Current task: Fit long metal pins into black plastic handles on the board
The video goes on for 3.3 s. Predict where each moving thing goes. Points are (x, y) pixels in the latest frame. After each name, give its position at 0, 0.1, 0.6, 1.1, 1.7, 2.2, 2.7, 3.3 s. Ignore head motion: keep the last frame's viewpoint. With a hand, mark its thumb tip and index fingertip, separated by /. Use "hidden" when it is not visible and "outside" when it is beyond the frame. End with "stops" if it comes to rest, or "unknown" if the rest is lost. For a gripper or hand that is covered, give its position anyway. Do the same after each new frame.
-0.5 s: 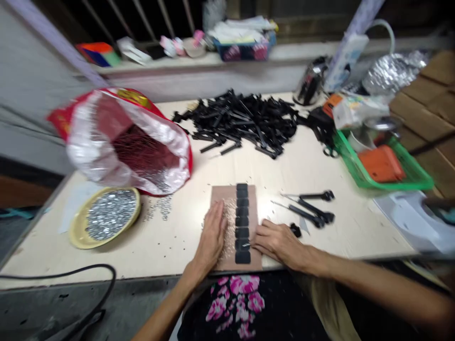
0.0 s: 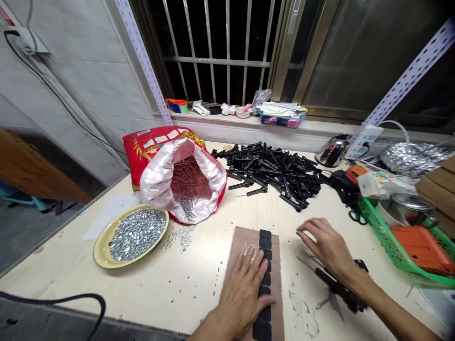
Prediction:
long metal pin: (298, 232) (275, 212) (241, 196) (256, 212) (235, 246) (202, 256) (213, 252) (220, 254)
left hand: (271, 303)/(272, 263) (270, 302)/(270, 261) (221, 259)/(224, 239) (178, 259)/(182, 256) (177, 259)/(180, 260) (190, 251)/(192, 253) (204, 251)/(204, 250) (215, 252)/(215, 248)
right hand: (300, 234)/(298, 232) (277, 212)/(276, 214) (249, 195)/(249, 197) (266, 219)/(259, 212) (249, 253)/(240, 246) (217, 261)/(208, 255) (224, 257)/(217, 252) (232, 258)/(228, 257)

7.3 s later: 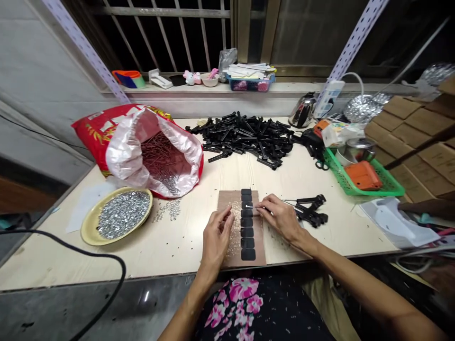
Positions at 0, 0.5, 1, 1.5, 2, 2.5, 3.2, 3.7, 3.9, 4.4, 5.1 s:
long metal pin: (251, 207) (254, 204) (255, 247) (252, 227) (252, 217) (268, 197) hidden hidden hidden hidden hidden
bunch of black plastic handles: (267, 163) (267, 163) (267, 163) (267, 163) (267, 163) (267, 163) (261, 159) (254, 182) (252, 205) (217, 180) (231, 188)
left hand: (234, 217)/(235, 209) (239, 220)/(238, 207) (239, 219)/(238, 207) (239, 219)/(239, 207) (238, 220)/(239, 207) (232, 221)/(235, 205) (229, 222)/(234, 207) (234, 208)/(239, 189) (238, 197)/(250, 178) (225, 183)/(225, 179) (241, 190)/(242, 194)
right hand: (260, 210)/(256, 210) (260, 214)/(260, 216) (261, 225)/(261, 230) (259, 220)/(261, 224) (261, 215)/(262, 219) (276, 203)/(274, 205) (260, 155)/(264, 151) (247, 174)/(249, 174) (239, 184)/(240, 194) (251, 161)/(249, 161) (228, 183)/(223, 171)

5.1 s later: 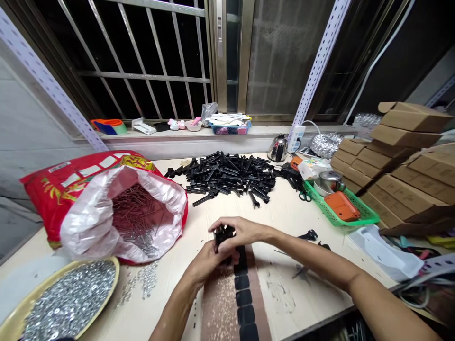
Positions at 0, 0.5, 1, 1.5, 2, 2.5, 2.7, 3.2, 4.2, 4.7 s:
bunch of black plastic handles: (223, 241) (234, 232) (212, 229) (232, 231) (198, 243) (180, 265) (168, 274) (162, 288) hidden hidden
left hand: (236, 244)/(236, 247) (230, 236)/(234, 215) (228, 228)/(224, 223) (235, 234)/(232, 219) (210, 237)/(210, 232) (193, 256)/(194, 249) (187, 257)/(190, 254) (178, 282)/(182, 273) unknown
right hand: (221, 238)/(214, 222) (243, 220)/(241, 217) (266, 202)/(264, 198) (240, 214)/(242, 218) (261, 195)/(262, 191) (262, 199)/(265, 202) (245, 211)/(248, 211) (187, 307)/(169, 292) (132, 241)/(135, 234) (133, 226)/(141, 226)

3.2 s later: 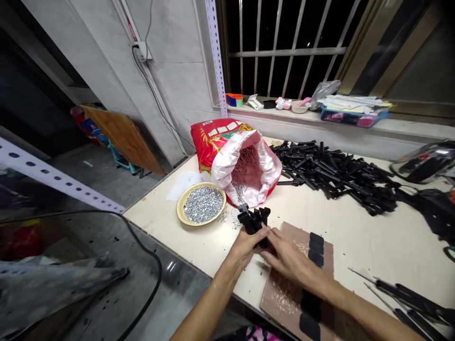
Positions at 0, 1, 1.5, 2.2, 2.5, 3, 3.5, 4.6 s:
bunch of black plastic handles: (255, 225) hidden hidden (240, 233) (243, 232) (235, 238) (225, 236) (241, 226)
long metal pin: hidden hidden hidden (257, 193) (264, 204) (251, 219) hidden hidden
right hand: (266, 250)/(256, 231) (229, 182)/(231, 179) (237, 173)/(239, 175) (259, 201)/(254, 193) (258, 209)/(253, 210) (259, 191)/(255, 188) (249, 192)/(248, 193) (258, 201)/(255, 202)

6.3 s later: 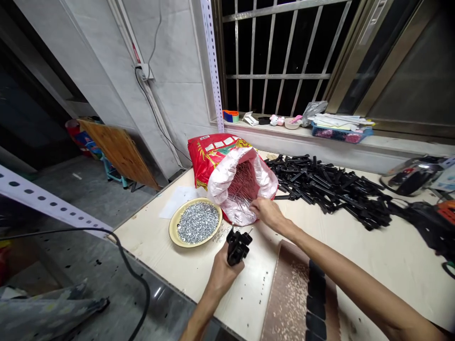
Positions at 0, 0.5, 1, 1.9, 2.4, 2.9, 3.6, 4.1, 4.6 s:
bunch of black plastic handles: (237, 246) (230, 242) (240, 245) (230, 233) (220, 240) (228, 234) (240, 240) (219, 239) (214, 244)
long metal pin: hidden hidden hidden hidden (251, 208) (262, 210) hidden hidden hidden
left hand: (242, 264)/(242, 253) (243, 259)/(240, 249) (248, 266)/(246, 257) (245, 248)/(240, 246) (236, 249)/(235, 241) (245, 245)/(240, 239) (256, 255)/(252, 244) (242, 249)/(236, 245) (237, 252)/(232, 245)
right hand: (253, 207)/(253, 210) (255, 203)/(253, 201) (245, 226)/(247, 228) (246, 209)/(245, 207) (256, 216)/(253, 206) (262, 223)/(255, 201) (248, 239)/(241, 229) (255, 204)/(253, 206) (250, 207)/(248, 205)

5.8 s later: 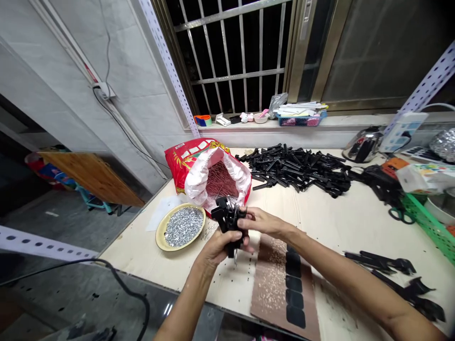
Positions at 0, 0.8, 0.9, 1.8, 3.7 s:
bunch of black plastic handles: (229, 222) (243, 205) (245, 205) (232, 211) (298, 230)
left hand: (240, 234)/(244, 223) (251, 212)/(246, 203) (253, 211)/(248, 205) (238, 205)/(236, 196) (308, 239)/(324, 219)
right hand: (241, 224)/(232, 222) (251, 207)/(249, 195) (253, 203)/(250, 196) (242, 206)/(239, 196) (288, 220)/(281, 216)

